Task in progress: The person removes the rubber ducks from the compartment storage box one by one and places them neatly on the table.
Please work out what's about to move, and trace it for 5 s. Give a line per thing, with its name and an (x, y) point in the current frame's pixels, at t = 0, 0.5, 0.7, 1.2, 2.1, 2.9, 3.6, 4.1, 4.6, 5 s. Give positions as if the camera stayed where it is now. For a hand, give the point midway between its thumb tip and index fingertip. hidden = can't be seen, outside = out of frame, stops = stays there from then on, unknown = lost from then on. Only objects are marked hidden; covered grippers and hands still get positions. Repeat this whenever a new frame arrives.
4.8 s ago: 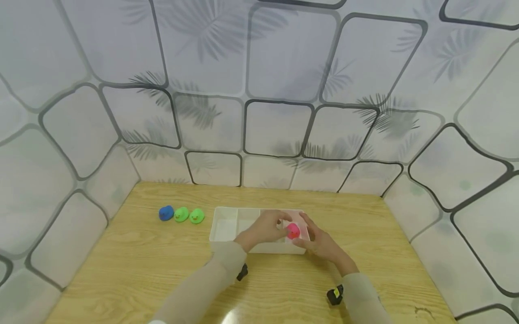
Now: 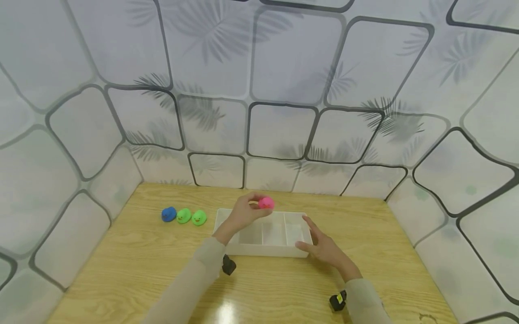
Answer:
pink rubber duck: (267, 203) (251, 201) (244, 200) (231, 198) (206, 197) (177, 196) (162, 200) (159, 204) (155, 206) (154, 209)
left hand: (270, 205) (253, 203) (247, 202) (231, 200) (206, 199) (177, 197) (162, 200) (159, 204) (154, 207) (154, 210)

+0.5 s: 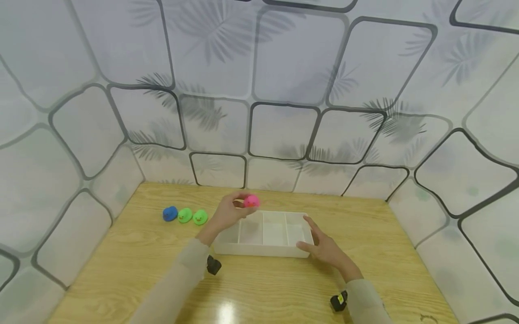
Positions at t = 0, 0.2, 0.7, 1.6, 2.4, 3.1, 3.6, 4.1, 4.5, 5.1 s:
pink rubber duck: (252, 201) (245, 200) (232, 197) (207, 197) (179, 196) (164, 200) (161, 203) (156, 205) (156, 209) (155, 211)
left hand: (255, 203) (248, 201) (232, 200) (208, 199) (179, 197) (164, 200) (161, 204) (156, 206) (155, 210) (156, 211)

